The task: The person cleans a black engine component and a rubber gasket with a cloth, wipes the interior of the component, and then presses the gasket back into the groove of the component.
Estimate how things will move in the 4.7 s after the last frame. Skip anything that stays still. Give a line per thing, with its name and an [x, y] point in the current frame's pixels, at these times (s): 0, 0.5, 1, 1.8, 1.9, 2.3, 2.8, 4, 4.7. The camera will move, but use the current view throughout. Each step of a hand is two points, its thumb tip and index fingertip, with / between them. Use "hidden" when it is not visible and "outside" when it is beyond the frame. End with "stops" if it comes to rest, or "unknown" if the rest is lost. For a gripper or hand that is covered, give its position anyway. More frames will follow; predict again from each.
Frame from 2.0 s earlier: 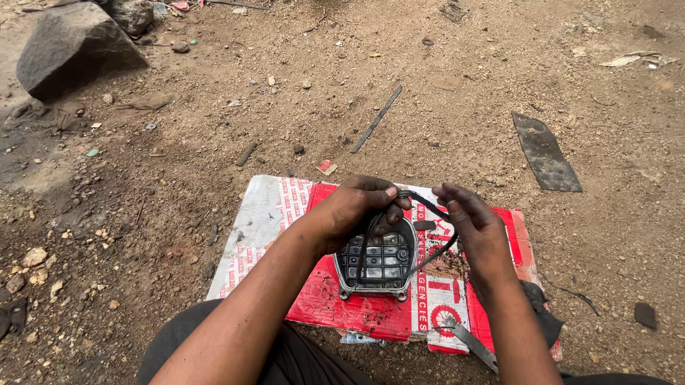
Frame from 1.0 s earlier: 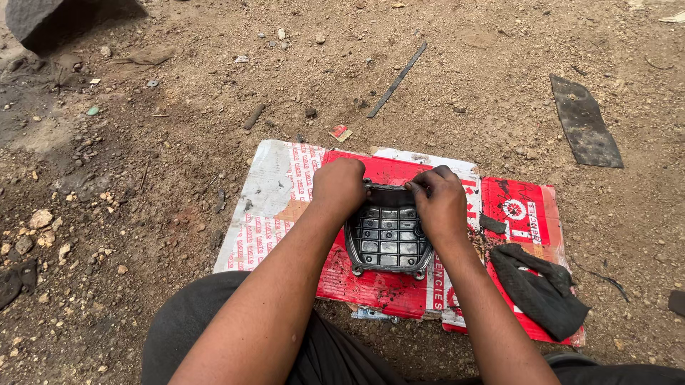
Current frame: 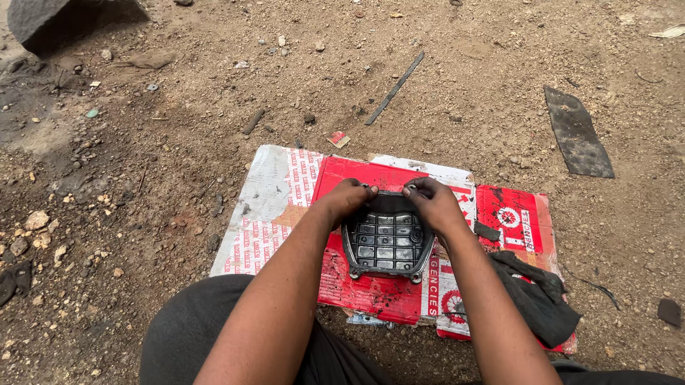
black metal engine cover: [386, 236] [390, 240] [425, 264] [424, 274] [426, 266] [426, 268] [430, 271] [425, 265] [421, 266]
black rubber gasket: [386, 233] [390, 237] [426, 262] [425, 271] [427, 264] [426, 266] [428, 269] [424, 265] [419, 265]
left hand: [375, 189]/[367, 193] [378, 193]/[371, 195] [425, 218]/[417, 212] [416, 221]/[416, 221] [418, 217]/[420, 220] [445, 227]/[439, 220] [452, 224]/[439, 220] [457, 222]/[447, 216] [449, 220]/[436, 212]
right hand: [404, 192]/[406, 189] [408, 192]/[408, 188] [437, 218]/[437, 214] [430, 220]/[430, 218] [448, 211]/[437, 211] [476, 231]/[473, 230] [473, 240]/[473, 237] [469, 222]/[451, 223] [470, 220]/[450, 218]

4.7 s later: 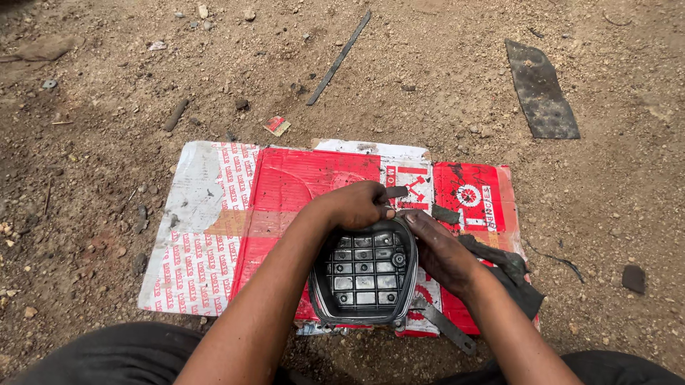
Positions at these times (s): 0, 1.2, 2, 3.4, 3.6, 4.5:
black metal engine cover: [364, 271] [361, 264] [363, 260] [364, 259] [368, 260] [392, 269]
black rubber gasket: [364, 268] [361, 261] [363, 260] [364, 258] [368, 259] [393, 268]
left hand: [394, 213]/[382, 203] [388, 207]/[380, 195] [409, 215]/[394, 211] [407, 212]/[385, 204] [409, 216]/[387, 205] [416, 213]/[387, 197]
right hand: [412, 216]/[393, 214] [409, 232]/[391, 220] [415, 222]/[400, 215] [418, 238]/[407, 224] [420, 240]/[407, 225] [444, 223]/[425, 233]

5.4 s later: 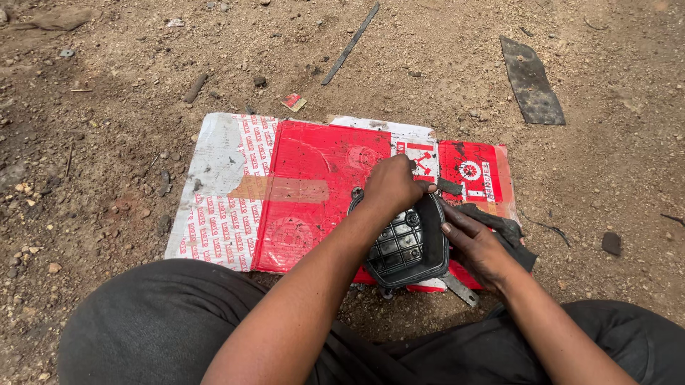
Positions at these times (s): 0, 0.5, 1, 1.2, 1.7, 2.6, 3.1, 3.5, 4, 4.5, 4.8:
black metal engine cover: [402, 238] [395, 238] [381, 205] [377, 195] [376, 202] [379, 198] [365, 199] [368, 196] [372, 196] stops
black rubber gasket: [404, 237] [396, 238] [382, 204] [377, 194] [377, 201] [379, 197] [366, 198] [368, 194] [372, 195] stops
left hand: [434, 189]/[406, 173] [428, 191]/[404, 184] [381, 148]/[358, 153] [362, 139]/[339, 142] [406, 167]/[393, 160] [415, 163]/[398, 152] [399, 166]/[384, 159] [403, 159]/[389, 151] [413, 189]/[413, 176] [408, 183]/[416, 173] [409, 180]/[413, 170]
right hand: [445, 226]/[437, 205] [435, 240]/[431, 248] [425, 199]/[420, 200] [418, 177]/[410, 181] [418, 179]/[407, 179] [420, 187]/[413, 187] [399, 211]/[398, 213] [402, 205]/[403, 209] [409, 193]/[412, 185] [414, 186]/[424, 185] [420, 179]/[426, 179]

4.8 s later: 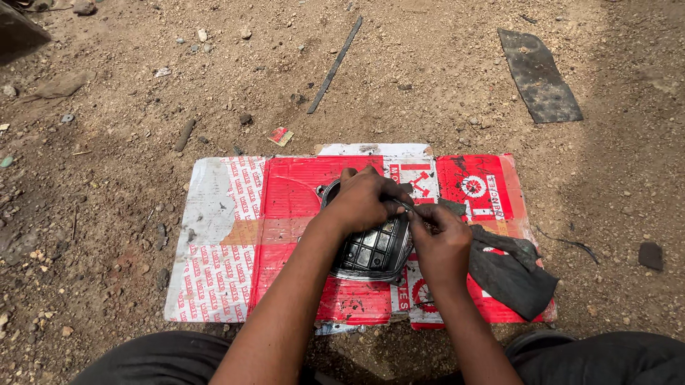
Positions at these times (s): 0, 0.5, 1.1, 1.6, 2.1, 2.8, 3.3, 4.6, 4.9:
black metal engine cover: [365, 232] [364, 233] [357, 232] [358, 231] [356, 232] [356, 232] stops
black rubber gasket: [365, 231] [364, 232] [357, 230] [358, 230] [356, 231] [356, 231] stops
right hand: [412, 214]/[419, 212] [410, 217]/[415, 214] [411, 218]/[412, 217] [417, 231]/[416, 225] [413, 223]/[408, 227] [412, 219]/[409, 226] [407, 230]/[407, 232] [386, 259]/[389, 264] [384, 260]/[383, 256]

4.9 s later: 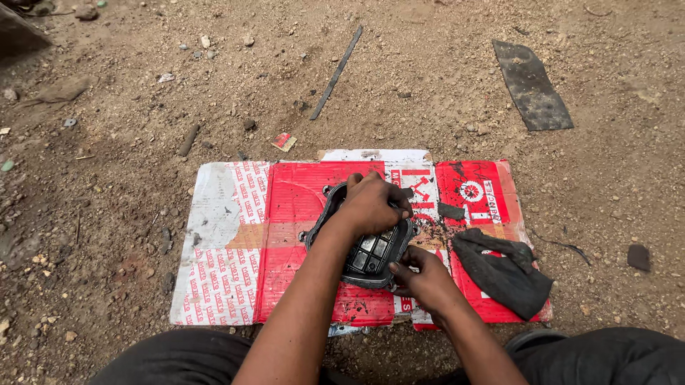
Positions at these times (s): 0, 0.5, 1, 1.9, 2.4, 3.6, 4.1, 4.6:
left hand: [403, 218]/[405, 211] [404, 218]/[403, 205] [404, 217]/[402, 205] [403, 219]/[404, 210] [358, 260]/[324, 266] [349, 260]/[352, 271] [346, 258]/[351, 270] [333, 253]/[341, 261]
right hand: [391, 267]/[390, 263] [389, 270]/[391, 279] [384, 270]/[387, 280] [376, 278]/[383, 274] [377, 276]/[382, 279] [375, 277]/[375, 280] stops

